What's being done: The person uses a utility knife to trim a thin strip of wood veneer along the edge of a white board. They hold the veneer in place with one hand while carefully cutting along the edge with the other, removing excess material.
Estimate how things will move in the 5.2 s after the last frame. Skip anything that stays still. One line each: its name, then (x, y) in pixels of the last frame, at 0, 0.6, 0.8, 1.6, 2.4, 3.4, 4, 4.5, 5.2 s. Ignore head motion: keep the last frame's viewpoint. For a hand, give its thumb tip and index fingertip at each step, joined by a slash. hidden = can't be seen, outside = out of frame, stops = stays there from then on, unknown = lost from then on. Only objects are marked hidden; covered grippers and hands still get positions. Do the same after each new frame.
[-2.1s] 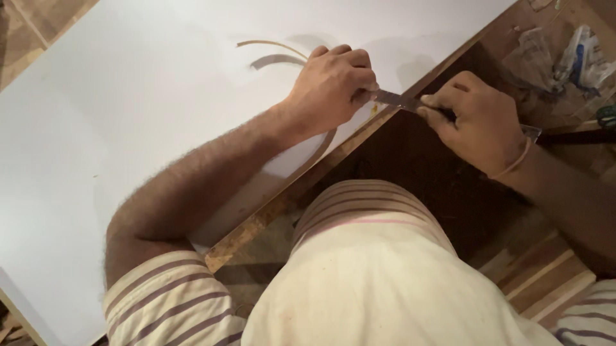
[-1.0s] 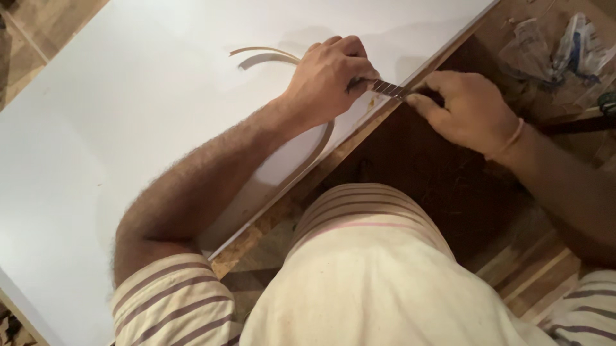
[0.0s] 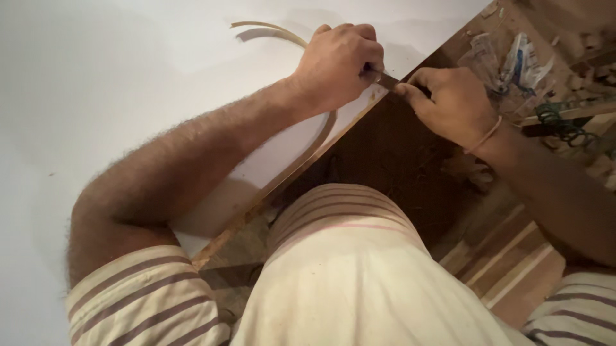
right hand: (397, 87)/(406, 85) (398, 89)/(405, 91) (395, 97)/(402, 99) (392, 92)/(399, 94) (392, 86)/(401, 88) stops

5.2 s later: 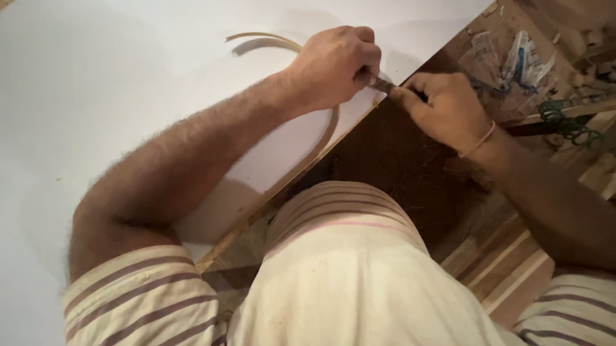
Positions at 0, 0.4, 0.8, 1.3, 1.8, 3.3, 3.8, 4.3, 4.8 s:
utility knife: (388, 88) (389, 84) (390, 82) (386, 92) (386, 96) (393, 89) (389, 100) (394, 93) (387, 103)
left hand: (368, 72)/(366, 75) (367, 71)/(364, 74) (372, 68)/(366, 72) (366, 73)/(362, 78) (367, 78)/(362, 80) (376, 76)/(369, 75) (368, 83)/(366, 86) (374, 77)/(373, 78) (367, 87)/(363, 89)
right hand: (393, 91)/(403, 92) (394, 90)/(403, 91) (395, 85)/(405, 86) (391, 96)/(399, 96) (393, 98)/(400, 96) (397, 94)/(406, 96) (397, 106)/(404, 108) (400, 97)/(406, 96) (397, 109)/(403, 111)

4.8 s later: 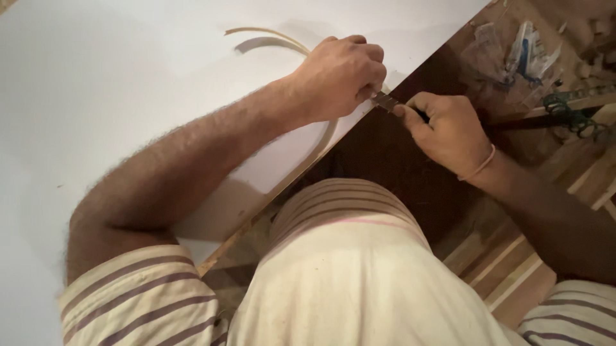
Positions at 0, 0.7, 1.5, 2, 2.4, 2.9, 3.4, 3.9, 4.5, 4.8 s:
utility knife: (390, 104) (393, 92) (388, 119) (397, 83) (395, 98) (390, 96) (392, 96) (386, 95) (392, 92) (407, 91)
small flat grey-white piece: hidden hidden hidden hidden hidden hidden hidden hidden (390, 81) (386, 66)
left hand: (369, 87)/(365, 90) (375, 79)/(373, 78) (374, 104)/(370, 106) (378, 76)/(384, 72) (375, 82)/(378, 85) (371, 74)/(367, 81) (369, 77)/(368, 79) (368, 79)/(366, 82) (379, 76)/(375, 78) (374, 53)/(374, 57)
right hand: (400, 110)/(405, 112) (400, 97)/(408, 99) (400, 124)/(404, 125) (404, 88)/(412, 88) (403, 100)/(409, 101) (399, 98)/(406, 99) (398, 98)/(404, 100) (397, 102)/(399, 100) (398, 94)/(400, 101) (412, 92)/(411, 95)

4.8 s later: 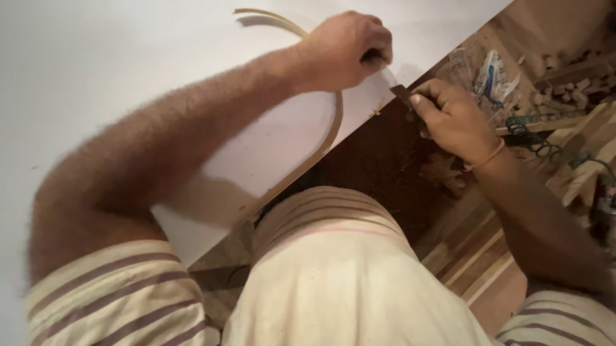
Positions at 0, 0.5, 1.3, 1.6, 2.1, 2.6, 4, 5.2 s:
utility knife: (405, 97) (399, 92) (401, 93) (398, 88) (395, 94) (380, 103) (380, 104) (382, 99)
small flat grey-white piece: (388, 71) (328, 32) (336, 37) (332, 26) (332, 32) (328, 29) stops
left hand: (377, 57)/(377, 61) (331, 40)/(329, 33) (340, 46)/(333, 36) (340, 40)/(334, 29) (339, 40)/(331, 31) (338, 39)/(331, 29) stops
right hand: (411, 98)/(408, 101) (401, 89)/(403, 103) (397, 98)/(402, 112) (397, 96)/(399, 108) (393, 97)/(399, 109) (386, 98)/(393, 104) (383, 101)/(390, 104) (388, 99)/(393, 101)

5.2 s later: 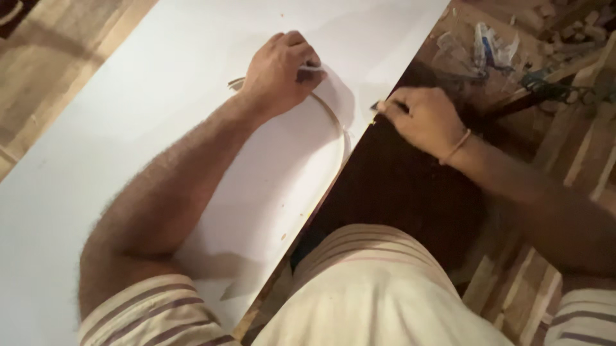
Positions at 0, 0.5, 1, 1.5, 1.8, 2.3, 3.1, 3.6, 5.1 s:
utility knife: (378, 108) (390, 91) (390, 91) (388, 99) (383, 109) (381, 107) (377, 106) (377, 103) (381, 116)
right hand: (384, 105)/(389, 105) (387, 91)/(396, 97) (389, 99)/(394, 102) (389, 97)/(397, 99) (393, 97)/(397, 103) (386, 102)/(394, 107) (381, 108)/(387, 110) (380, 100)/(386, 101) (382, 106)/(387, 106)

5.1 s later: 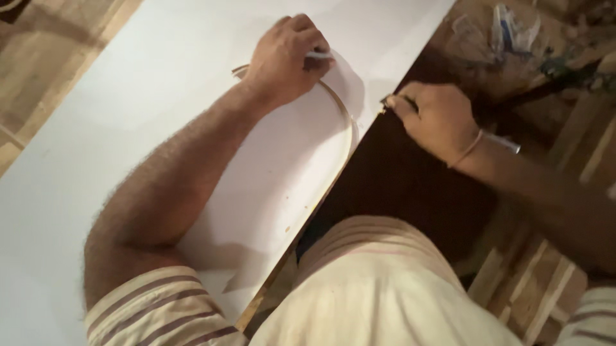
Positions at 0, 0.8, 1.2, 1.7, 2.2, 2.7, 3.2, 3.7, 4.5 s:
utility knife: (387, 101) (385, 101) (392, 82) (394, 74) (393, 76) (392, 81) (392, 85) (390, 89) (451, 207)
left hand: (326, 60)/(319, 49) (326, 60)/(320, 50) (325, 59)/(319, 49) (326, 59)/(321, 49) (326, 58)/(320, 49) (326, 59)/(319, 49) (326, 60)/(320, 49) (324, 59)/(319, 48) (339, 56)/(335, 38)
right hand: (389, 89)/(393, 90) (387, 96)/(395, 96) (387, 92)/(396, 95) (392, 88)/(396, 93) (392, 83)/(401, 89) (390, 88)/(398, 90) (392, 88)/(401, 91) (391, 87)/(400, 90) (449, 173)/(443, 170)

